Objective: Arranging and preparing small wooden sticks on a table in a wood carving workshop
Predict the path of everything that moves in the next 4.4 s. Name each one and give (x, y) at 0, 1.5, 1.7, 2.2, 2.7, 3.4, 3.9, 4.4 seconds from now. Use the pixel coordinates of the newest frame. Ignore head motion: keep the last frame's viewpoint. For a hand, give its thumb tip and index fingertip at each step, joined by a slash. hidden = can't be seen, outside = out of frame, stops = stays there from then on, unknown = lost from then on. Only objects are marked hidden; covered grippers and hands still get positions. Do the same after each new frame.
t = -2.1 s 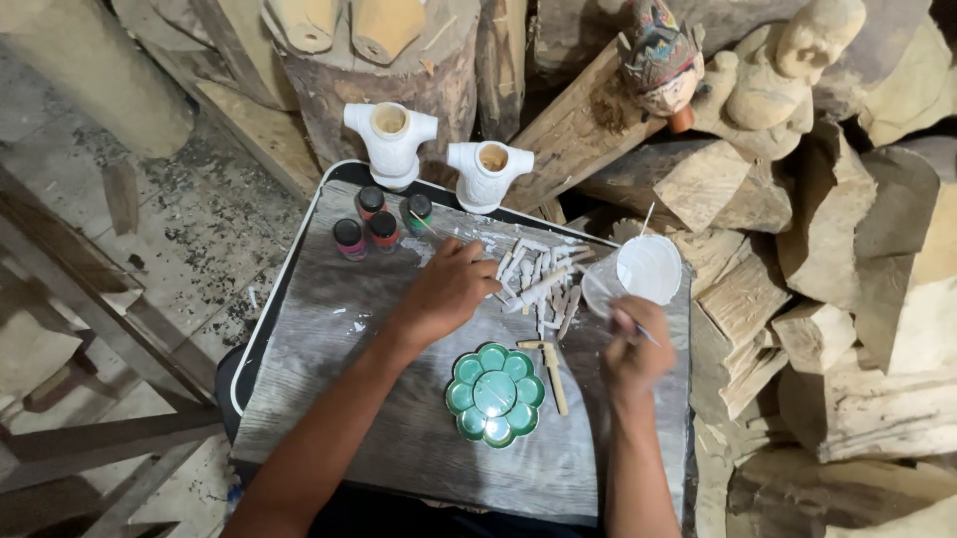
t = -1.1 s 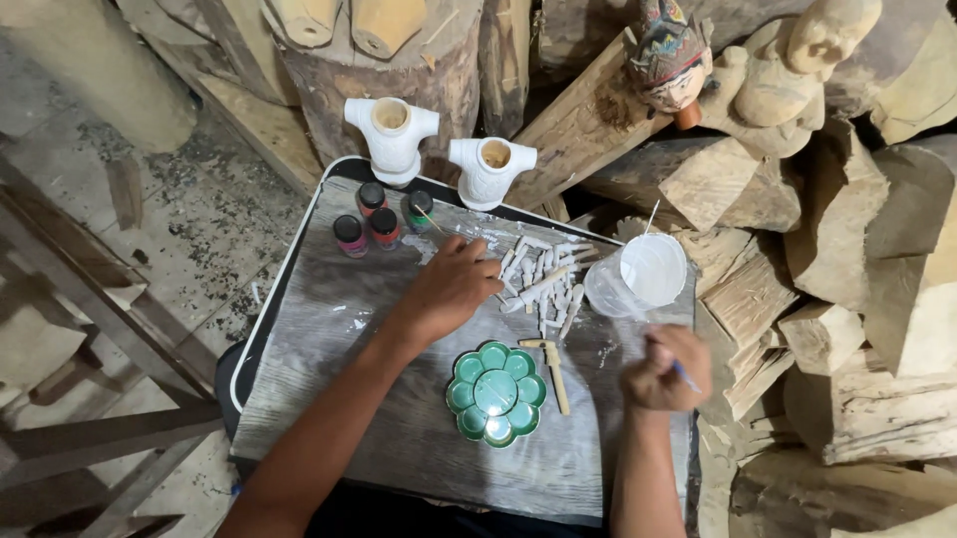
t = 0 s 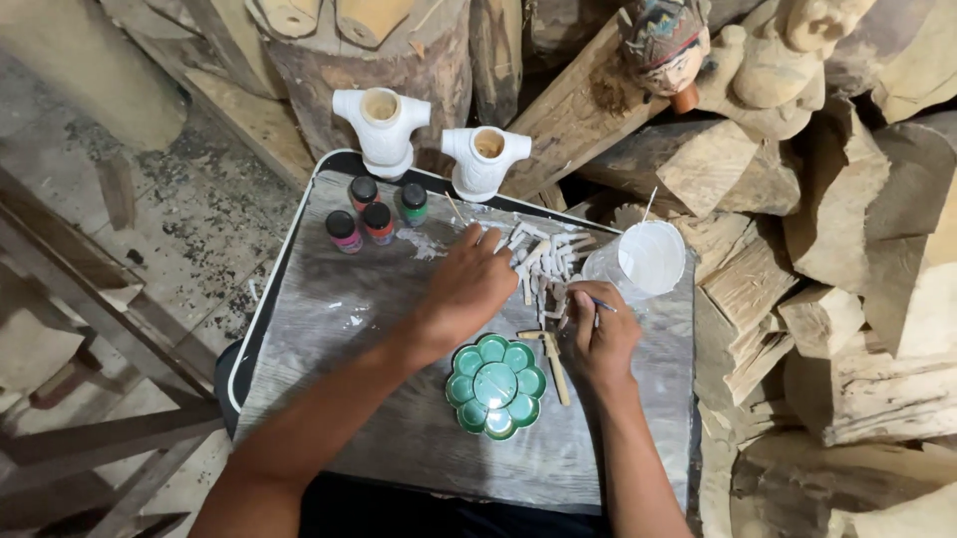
thin blue-handled paintbrush: (583, 296) (575, 284) (580, 273) (577, 282) (580, 282) (618, 308) (579, 302) (566, 294)
thin wooden skewer: (476, 236) (478, 231) (478, 230) (478, 227) (438, 228) (443, 258) (409, 251) (424, 249)
white-painted wooden puppet arm: (529, 265) (530, 265) (529, 264) (531, 264) (518, 268) (527, 283) (522, 265) (509, 261)
left hand: (498, 277)/(497, 287) (504, 265)/(504, 274) (503, 262)/(505, 274) (504, 261)/(506, 273) (481, 266)/(473, 276) (479, 259)/(498, 254) (471, 256)/(487, 247) (456, 259)/(473, 245)
right hand: (581, 290)/(568, 289) (569, 279)/(562, 277) (579, 270)/(571, 264) (576, 278)/(564, 278) (575, 278)/(562, 278) (638, 312)/(612, 304) (583, 302)/(565, 294) (574, 293)/(557, 290)

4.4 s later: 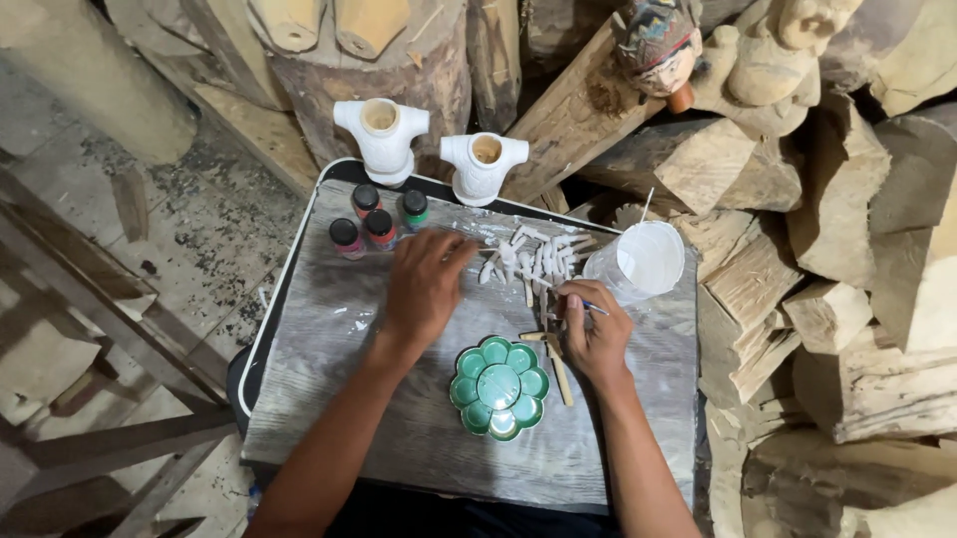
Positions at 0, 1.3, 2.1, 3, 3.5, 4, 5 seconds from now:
thin blue-handled paintbrush: (567, 294) (546, 304) (547, 315) (553, 314) (564, 303) (587, 290) (584, 283)
thin wooden skewer: (426, 253) (432, 256) (433, 253) (431, 252) (432, 251) (415, 284) (429, 271)
white-painted wooden puppet arm: (510, 263) (505, 266) (504, 266) (504, 265) (512, 271) (503, 285) (510, 276)
left hand: (458, 261)/(474, 248) (479, 246)/(481, 251) (485, 249)/(483, 250) (479, 246)/(480, 251) (483, 246)/(482, 251) (467, 297)/(464, 295) (473, 279)/(482, 276)
right hand: (574, 293)/(558, 290) (547, 304)/(533, 302) (548, 312)/(537, 317) (558, 307)/(547, 315) (573, 302)/(557, 303) (594, 289)/(580, 283) (605, 283)/(583, 280)

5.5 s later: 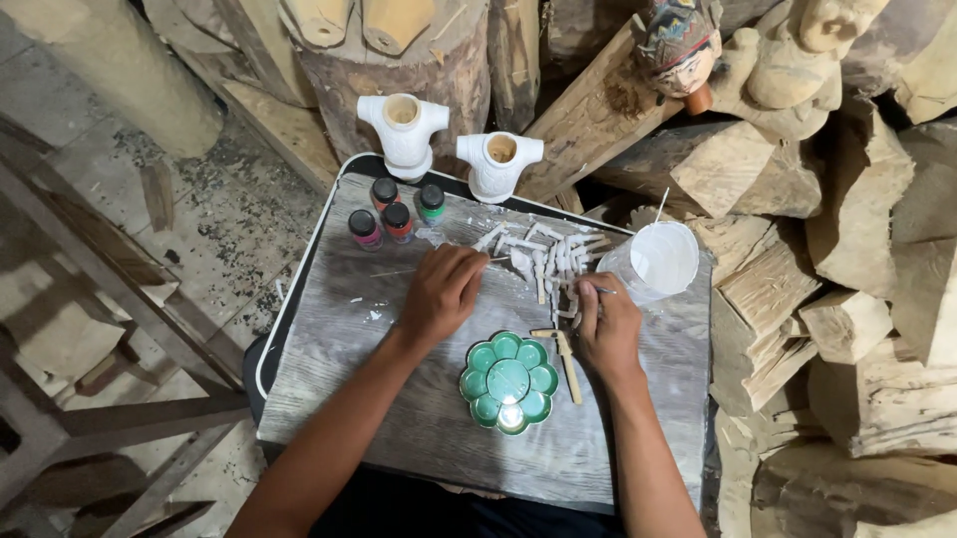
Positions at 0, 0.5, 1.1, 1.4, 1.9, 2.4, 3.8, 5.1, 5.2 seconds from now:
thin blue-handled paintbrush: (579, 282) (571, 284) (686, 273) (693, 269) (742, 288) (583, 286) (585, 295) stops
right hand: (588, 281)/(577, 284) (580, 283)/(571, 286) (687, 264)/(682, 275) (675, 266)/(670, 261) (784, 306)/(749, 298) (582, 283)/(572, 285) (585, 286)/(573, 299) (595, 293)/(581, 286) (589, 296)/(576, 288)

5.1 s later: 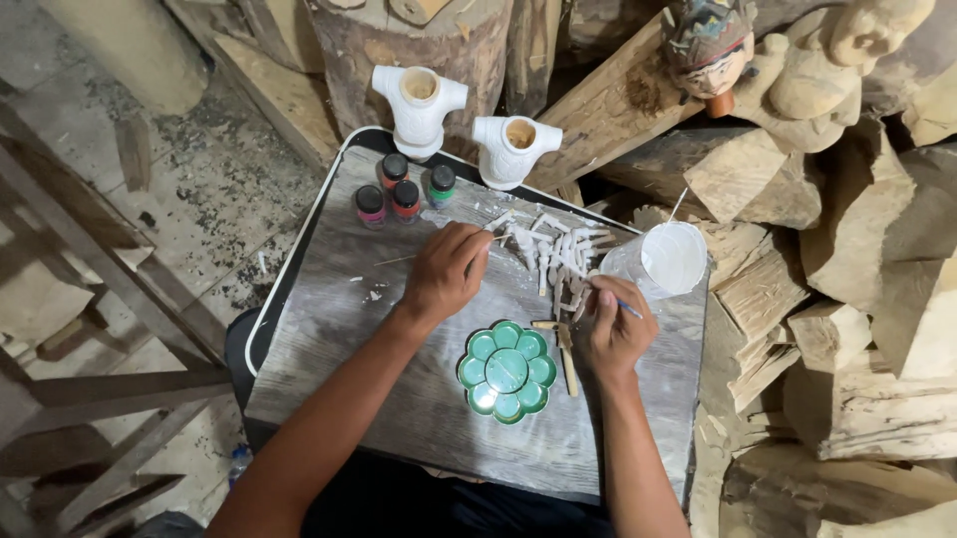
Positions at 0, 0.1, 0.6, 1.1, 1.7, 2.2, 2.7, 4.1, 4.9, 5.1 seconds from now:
right hand: (609, 289)/(593, 281) (603, 291)/(588, 283) (603, 283)/(589, 279) (590, 288)/(577, 281) (597, 286)/(581, 283) (595, 287)/(580, 284) (597, 285)/(583, 282) (622, 300)/(607, 296) stops

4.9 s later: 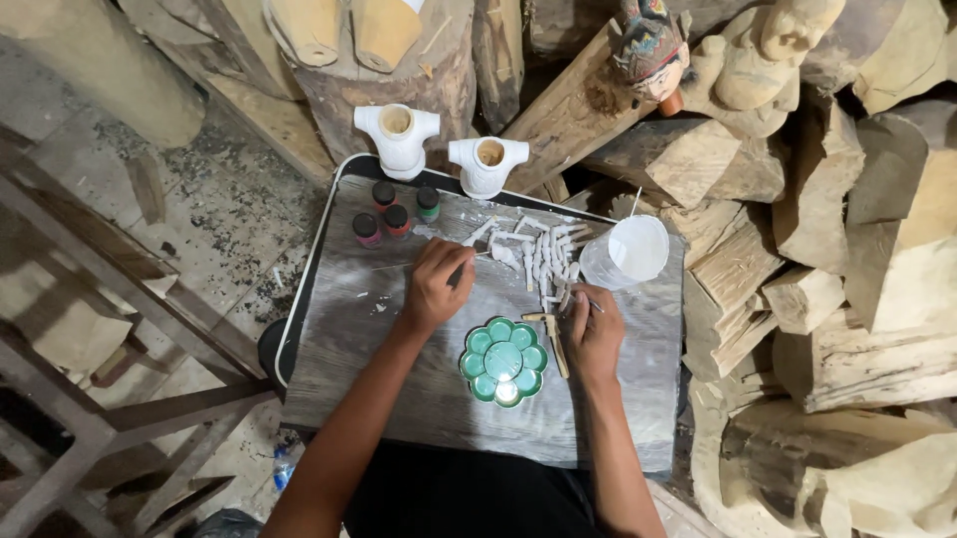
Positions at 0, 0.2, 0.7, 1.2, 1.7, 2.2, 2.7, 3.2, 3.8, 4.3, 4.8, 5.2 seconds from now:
thin blue-handled paintbrush: (576, 294) (578, 294) (572, 292) (576, 290) (579, 294) (568, 297) (563, 301) (545, 305) (554, 308) (535, 305) (551, 299) (576, 290)
white-painted wooden puppet arm: (504, 256) (503, 256) (504, 256) (506, 256) (506, 255) (507, 259) (510, 263) (509, 266) (510, 264) (516, 270) (524, 264) (545, 258)
left hand: (469, 256)/(474, 255) (468, 255)/(474, 255) (468, 254)/(473, 254) (468, 255)/(475, 254) (468, 254)/(475, 253) (472, 258)/(476, 259) (475, 261)/(480, 262) (474, 262)/(480, 262) (473, 261)/(479, 260) (482, 268)/(489, 269) stops
right hand: (583, 294)/(572, 289) (586, 296)/(575, 293) (579, 290)/(569, 288) (585, 292)/(574, 288) (586, 296)/(575, 292) (575, 297)/(564, 289) (568, 301)/(556, 289) (558, 315)/(546, 306) (563, 310)/(552, 300) (544, 320)/(534, 308) (557, 306)/(546, 294) (580, 287)/(569, 276)

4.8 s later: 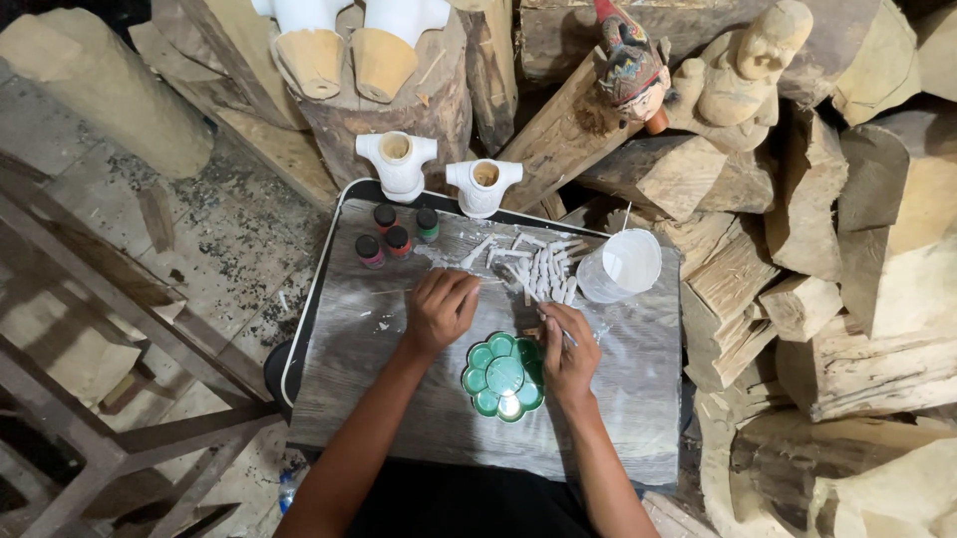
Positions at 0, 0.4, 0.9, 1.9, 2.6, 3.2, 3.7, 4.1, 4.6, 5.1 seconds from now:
thin blue-handled paintbrush: (547, 311) (571, 301) (577, 305) (639, 277) (630, 268) stops
thin wooden skewer: (435, 287) (435, 287) (438, 286) (441, 285) (440, 284) (451, 290) stops
white-painted wooden puppet arm: (520, 278) (540, 272) stops
unpainted wooden puppet arm: (540, 338) (540, 338) (540, 338) (540, 338) (540, 338) (542, 344) (519, 322) (508, 315) (509, 311) (511, 307)
left hand: (477, 284)/(481, 281) (479, 283)/(482, 281) (480, 282)/(482, 281) (484, 285)/(485, 284) (484, 283)/(487, 284) (495, 294)/(495, 295) stops
right hand: (553, 318)/(542, 306) (575, 299)/(564, 288) (580, 305)/(572, 293) (638, 285)/(646, 280) (655, 304)/(669, 297) (542, 340)/(557, 333) (530, 323)/(535, 303) stops

